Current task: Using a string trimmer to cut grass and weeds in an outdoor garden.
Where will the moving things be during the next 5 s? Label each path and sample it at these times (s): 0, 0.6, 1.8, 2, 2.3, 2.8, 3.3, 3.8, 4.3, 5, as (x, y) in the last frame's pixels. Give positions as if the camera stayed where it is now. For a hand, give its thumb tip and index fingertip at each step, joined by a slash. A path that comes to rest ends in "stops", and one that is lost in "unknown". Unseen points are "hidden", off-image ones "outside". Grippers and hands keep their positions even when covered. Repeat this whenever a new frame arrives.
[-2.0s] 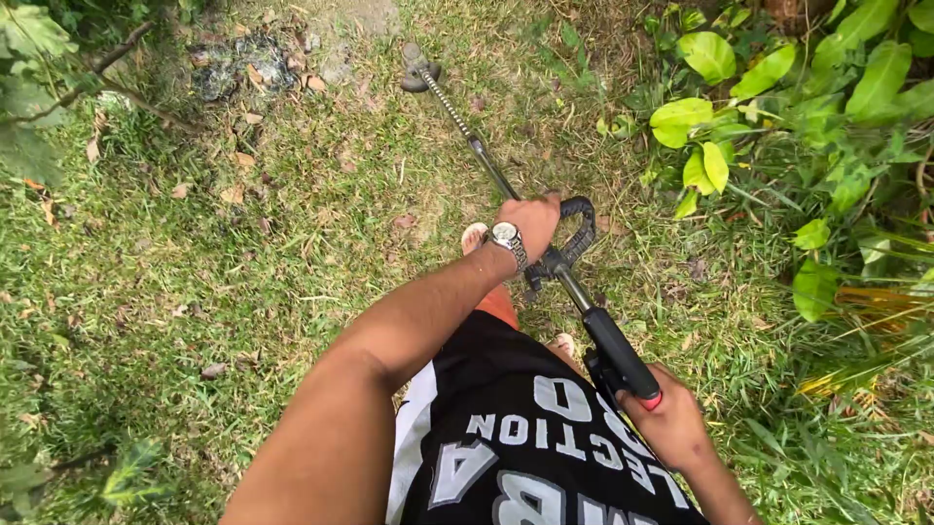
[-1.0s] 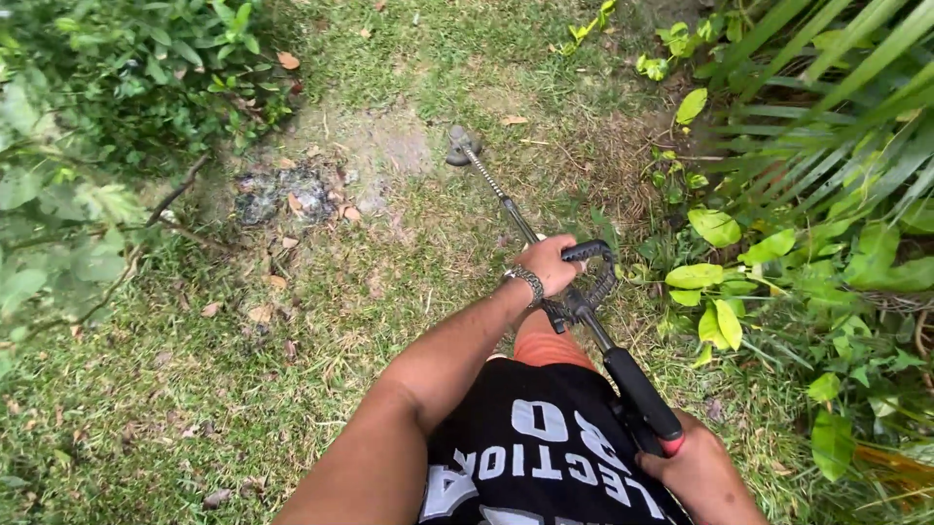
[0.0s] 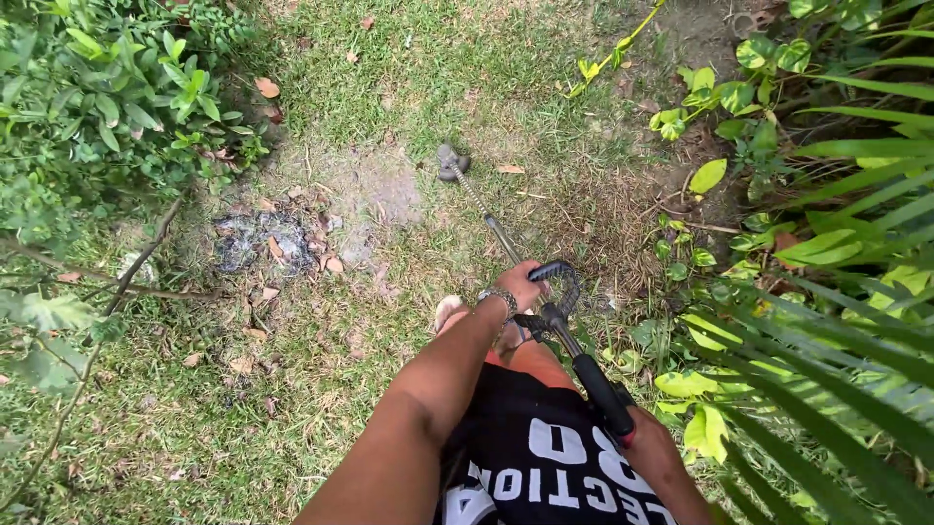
string trimmer with metal shaft and black handles: (546, 308) (516, 246) (486, 150) (518, 142) (554, 139) (581, 154) (547, 124) (548, 105) (546, 97) (470, 50)
left hand: (546, 286)/(541, 280) (519, 228)/(513, 221) (490, 136)/(485, 132) (523, 118)/(518, 117) (568, 120)/(564, 119) (594, 133)/(592, 128) (553, 101)/(548, 102) (555, 92)/(548, 92) (562, 81)/(559, 78) (479, 45)/(476, 41)
right hand: (616, 439)/(621, 419) (566, 381)/(570, 350) (545, 242)/(549, 232) (567, 248)/(577, 237) (595, 258)/(599, 239) (606, 271)/(611, 266) (591, 229)/(599, 216) (592, 200)/(594, 180) (556, 205)/(565, 190) (520, 122)/(523, 105)

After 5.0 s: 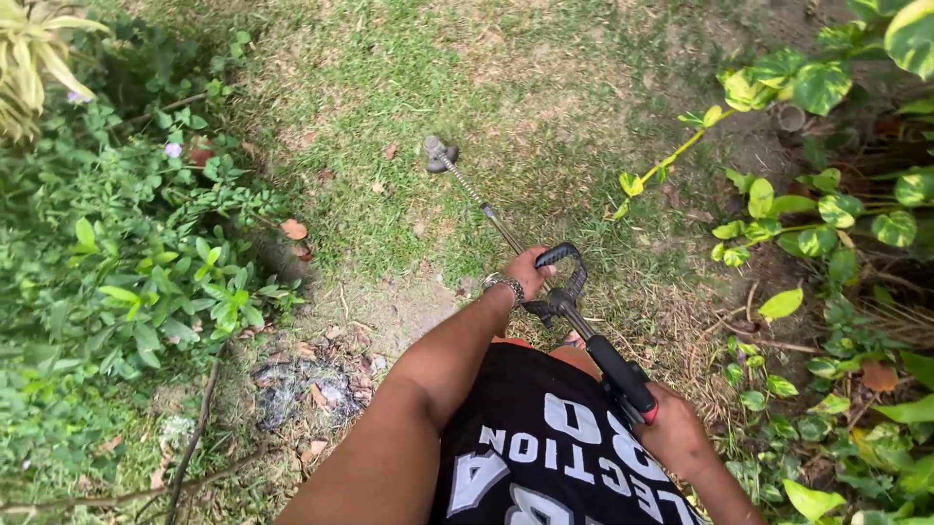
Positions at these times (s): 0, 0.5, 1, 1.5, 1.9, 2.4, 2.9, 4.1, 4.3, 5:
string trimmer with metal shaft and black handles: (553, 296) (501, 286) (503, 267) (557, 254) (616, 261) (671, 252) (674, 249) (669, 240) (673, 238) (676, 235)
left hand: (554, 269)/(548, 260) (495, 261)/(485, 252) (503, 242)/(495, 239) (561, 229)/(554, 223) (622, 238)/(613, 233) (666, 229)/(659, 218) (664, 231)/(654, 221) (658, 218)/(654, 209) stops
right hand: (640, 425)/(639, 399) (610, 382)/(602, 363) (592, 378)/(592, 357) (624, 385)/(622, 364) (672, 404)/(675, 381) (725, 399)/(730, 379) (710, 379)/(721, 367) (722, 367)/(726, 358) stops

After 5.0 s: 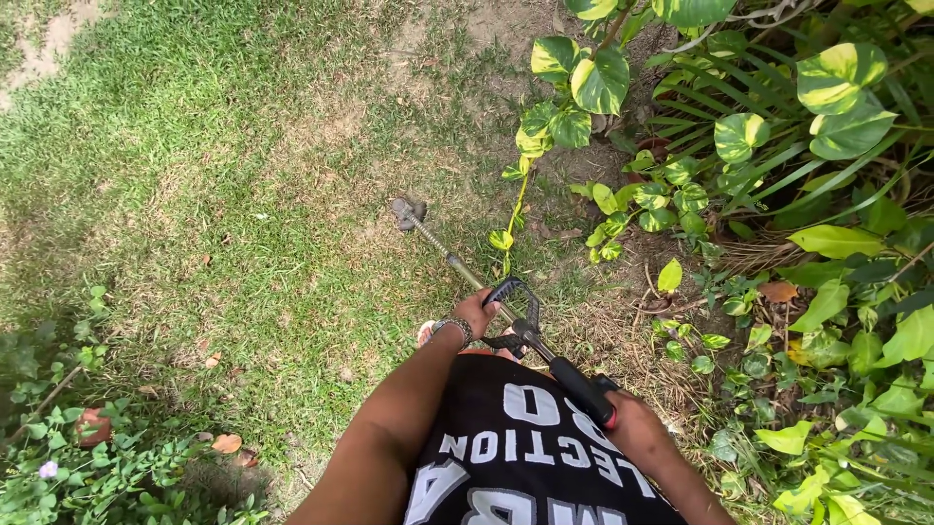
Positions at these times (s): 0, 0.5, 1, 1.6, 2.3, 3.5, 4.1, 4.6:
string trimmer with metal shaft and black handles: (515, 321) (503, 319) (447, 316) (380, 358) (331, 357) (326, 257) (291, 220) (291, 227)
left hand: (500, 304)/(497, 297) (491, 301)/(487, 297) (446, 298)/(447, 293) (397, 337)/(395, 336) (362, 357)/(358, 338) (354, 252)/(352, 247) (315, 205)/(309, 208) (323, 212)/(312, 215)
right hand: (606, 423)/(605, 415) (586, 432)/(586, 414) (507, 448)/(515, 428) (382, 523)/(406, 489) (232, 497)/(260, 486) (244, 360)/(272, 357) (255, 325)/(273, 319) (244, 333)/(269, 324)

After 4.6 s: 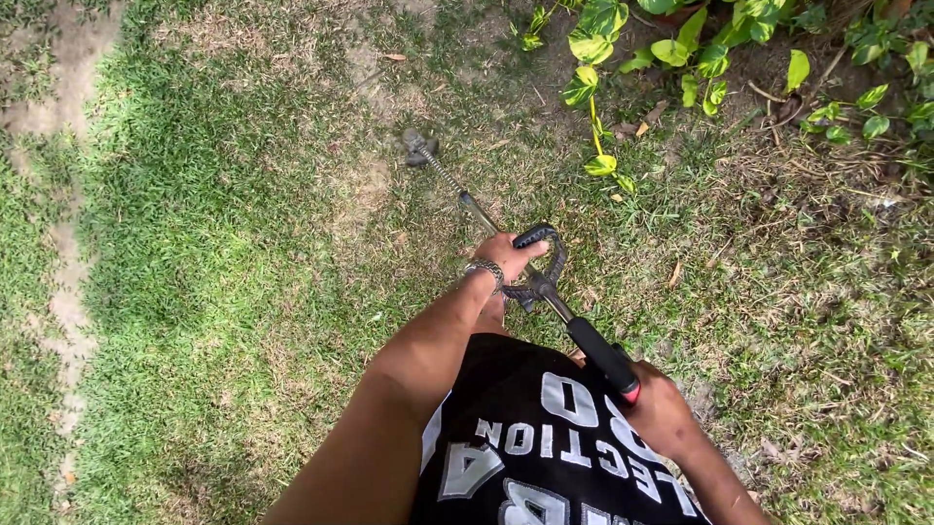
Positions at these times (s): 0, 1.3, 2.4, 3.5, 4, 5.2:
string trimmer with metal shaft and black handles: (536, 280) (583, 332) (645, 384) (502, 350) (464, 362) (443, 321)
left hand: (545, 243)/(525, 257) (577, 288)/(563, 315) (657, 360)/(641, 374) (470, 329)/(478, 345) (428, 341)/(432, 353) (406, 300)/(424, 318)
right hand: (614, 401)/(620, 376) (710, 433)/(692, 410) (824, 509)/(799, 472) (631, 355)/(628, 349) (584, 343)/(580, 341) (574, 314)/(569, 308)

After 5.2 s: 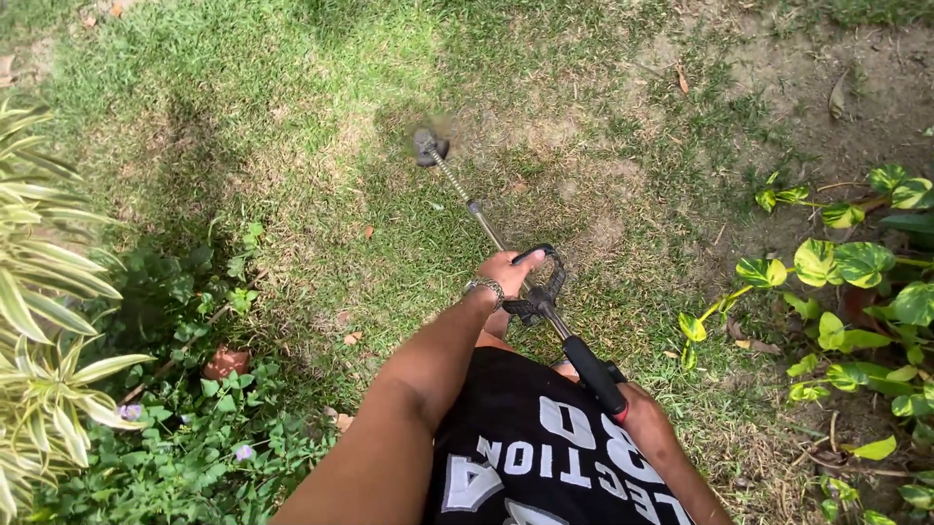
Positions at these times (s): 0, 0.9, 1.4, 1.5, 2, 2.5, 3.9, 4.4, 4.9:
string trimmer with metal shaft and black handles: (534, 295) (451, 296) (467, 292) (474, 293) (519, 313) (527, 292) (593, 278) (639, 225) (631, 286)
left hand: (544, 254)/(528, 276) (434, 261)/(436, 283) (439, 263)/(446, 279) (444, 271)/(451, 288) (477, 298)/(495, 316) (494, 271)/(504, 292) (558, 252)/(560, 269) (605, 202)/(604, 224) (588, 270)/(588, 287)
right hand: (614, 407)/(614, 398) (574, 356)/(570, 344) (607, 316)/(598, 298) (613, 303)/(608, 291) (655, 272)/(641, 264) (680, 262)/(664, 253) (767, 247)/(747, 239) (825, 194)/(805, 190) (786, 226)/(763, 221)

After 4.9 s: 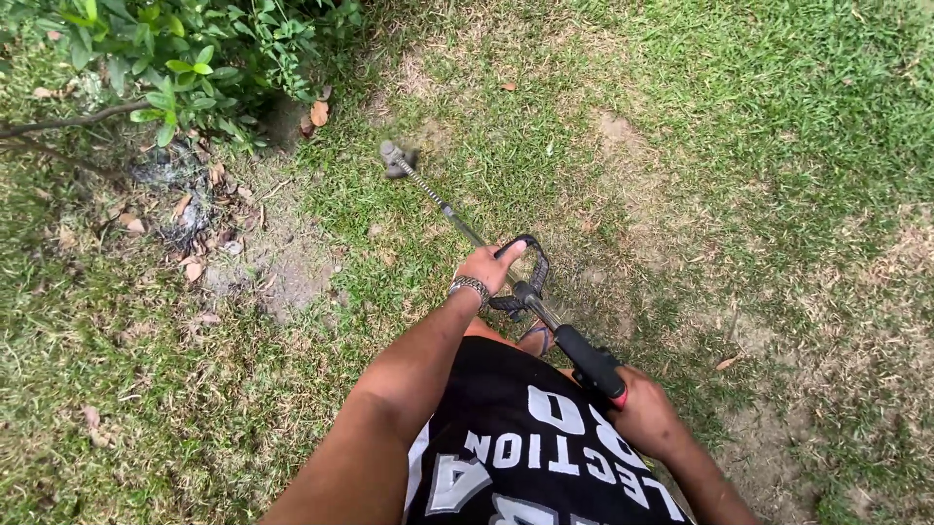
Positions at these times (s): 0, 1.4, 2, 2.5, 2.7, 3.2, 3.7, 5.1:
string trimmer with metal shaft and black handles: (520, 289) (546, 343) (501, 338) (537, 340) (539, 346) (551, 351) (627, 359) (755, 213)
left hand: (526, 245)/(508, 261) (554, 306)/(537, 326) (495, 300)/(486, 320) (535, 305)/(528, 328) (537, 311)/(529, 333) (557, 316)/(542, 333) (664, 331)/(629, 338) (804, 204)/(755, 204)
right hand: (609, 405)/(609, 387) (650, 480)/(650, 461) (620, 441)/(617, 428) (671, 478)/(657, 454) (678, 479)/(665, 459) (671, 485)/(666, 465) outside/(677, 509) (686, 321)/(703, 315)

